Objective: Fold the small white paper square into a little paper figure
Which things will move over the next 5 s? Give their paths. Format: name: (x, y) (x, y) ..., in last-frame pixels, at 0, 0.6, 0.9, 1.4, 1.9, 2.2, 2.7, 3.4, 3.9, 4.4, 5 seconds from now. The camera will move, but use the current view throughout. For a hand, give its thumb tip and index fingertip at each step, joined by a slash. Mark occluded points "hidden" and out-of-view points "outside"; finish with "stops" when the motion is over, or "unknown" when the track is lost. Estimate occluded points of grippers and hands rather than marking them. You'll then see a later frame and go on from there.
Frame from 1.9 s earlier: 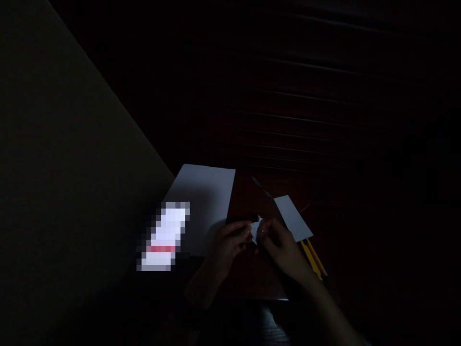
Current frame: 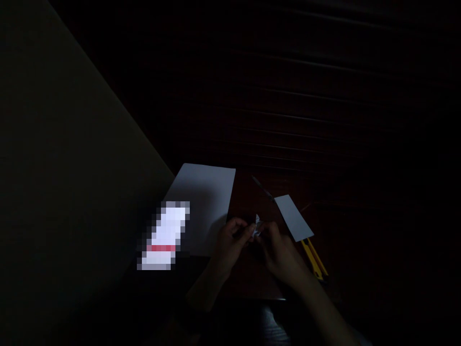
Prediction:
left hand: (254, 227)/(251, 230) (256, 228)/(250, 230) (253, 227)/(247, 229) (250, 228)/(249, 230) (252, 230)/(250, 232) (253, 230)/(251, 231) (253, 229)/(251, 231) (256, 228)/(252, 229) (255, 231)/(254, 233) (260, 239)/(261, 236) (257, 232)/(256, 231)
right hand: (263, 242)/(258, 232) (264, 241)/(258, 234) (268, 244)/(258, 233) (266, 239)/(258, 232) (264, 240)/(258, 233) (263, 238)/(258, 229) (263, 233)/(264, 225) (262, 232)/(269, 220) (264, 230)/(266, 221) (265, 233)/(271, 219) (263, 231)/(265, 226)

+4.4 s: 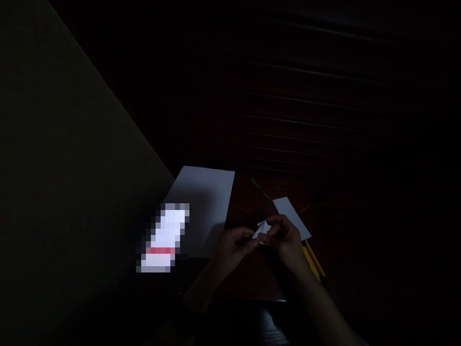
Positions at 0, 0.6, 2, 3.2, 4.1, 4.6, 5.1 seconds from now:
left hand: (259, 241)/(259, 238) (255, 234)/(254, 233) (252, 234)/(254, 228) (255, 237)/(255, 229) (257, 237)/(251, 230) (255, 238)/(248, 227) (250, 227)/(250, 225)
right hand: (263, 234)/(269, 221) (261, 232)/(263, 228) (262, 237)/(256, 230) (261, 237)/(267, 233) (262, 229)/(268, 223) stops

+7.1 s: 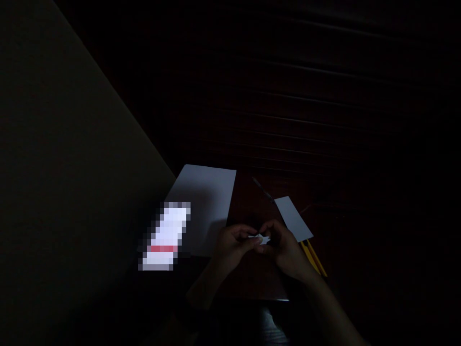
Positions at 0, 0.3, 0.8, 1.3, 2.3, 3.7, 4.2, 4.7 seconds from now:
left hand: (260, 239)/(257, 233) (262, 242)/(262, 233) (258, 236)/(254, 226) (264, 242)/(260, 232) (256, 227)/(259, 231) (258, 235)/(258, 226) stops
right hand: (261, 247)/(262, 233) (263, 248)/(266, 231) (261, 244)/(262, 227) (259, 249)/(259, 227) (263, 235)/(259, 230) (265, 236)/(263, 227) (267, 230)/(263, 228) (269, 229)/(265, 229)

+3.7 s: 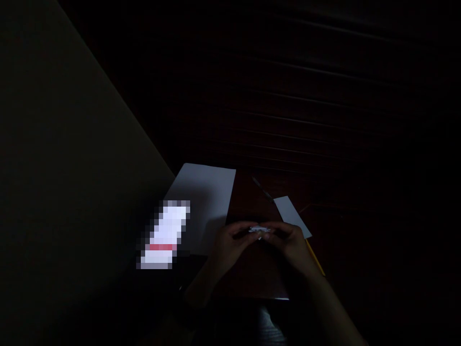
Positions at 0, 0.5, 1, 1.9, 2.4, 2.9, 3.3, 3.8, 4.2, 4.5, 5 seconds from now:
small folded white paper figure: (259, 231) (258, 231) (258, 233) (256, 233) (256, 235) (256, 239) (258, 238) (258, 240) (259, 237) stops
left hand: (258, 234)/(258, 226) (258, 235)/(258, 225) (258, 235)/(258, 226) (254, 231)/(254, 226) (256, 235)/(256, 227) (256, 237)/(256, 231) (255, 240)/(257, 233) (257, 241)/(259, 236) stops
right hand: (265, 235)/(262, 227) (266, 229)/(262, 228) (268, 228)/(264, 229) (260, 239)/(258, 227) (262, 239)/(259, 229) (261, 243)/(259, 235) (262, 242)/(260, 234) (262, 243)/(262, 238) (263, 241)/(261, 235) (262, 239)/(261, 234) (262, 239)/(260, 238)

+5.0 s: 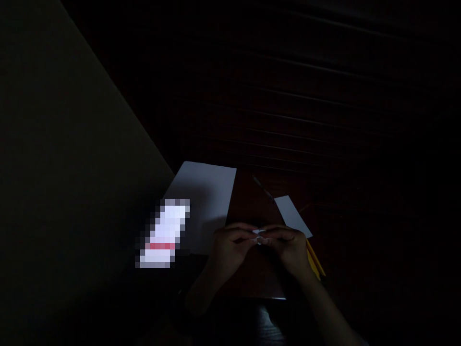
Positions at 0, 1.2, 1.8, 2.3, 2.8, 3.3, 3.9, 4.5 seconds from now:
left hand: (258, 238)/(260, 238) (258, 237)/(256, 227) (260, 238)/(260, 237) (258, 243)/(250, 233) (254, 240)/(252, 234) (253, 234)/(253, 230) stops
right hand: (263, 238)/(261, 237) (261, 236)/(262, 237) (262, 237)/(263, 238) (260, 239)/(266, 232) (258, 242)/(257, 234) (259, 240)/(256, 232) (264, 239)/(255, 227) (262, 239)/(255, 223)

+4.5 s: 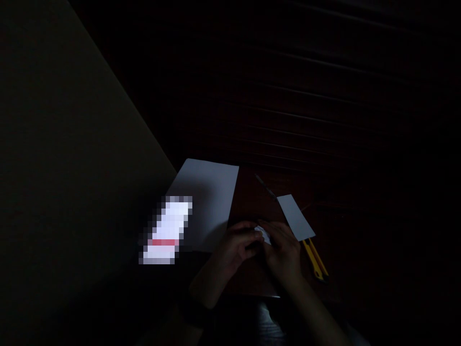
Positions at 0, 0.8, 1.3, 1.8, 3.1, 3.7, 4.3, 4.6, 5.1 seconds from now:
small folded white paper figure: (263, 235) (259, 239) (260, 236) (269, 234) (256, 240) (255, 245) (254, 241) (255, 237) hidden
left hand: (258, 234)/(258, 227) (254, 237)/(251, 231) (254, 233)/(254, 228) (268, 240)/(271, 227) (256, 233)/(256, 232) (253, 234)/(255, 227) (257, 240)/(258, 227) (255, 240)/(263, 235) (248, 247)/(257, 248)
right hand: (265, 238)/(259, 222) (263, 242)/(254, 229) (264, 239)/(255, 229) (265, 233)/(263, 231) (264, 233)/(266, 237) (254, 244)/(255, 241) (257, 243)/(257, 243) (263, 241)/(259, 242) (263, 248)/(261, 253)

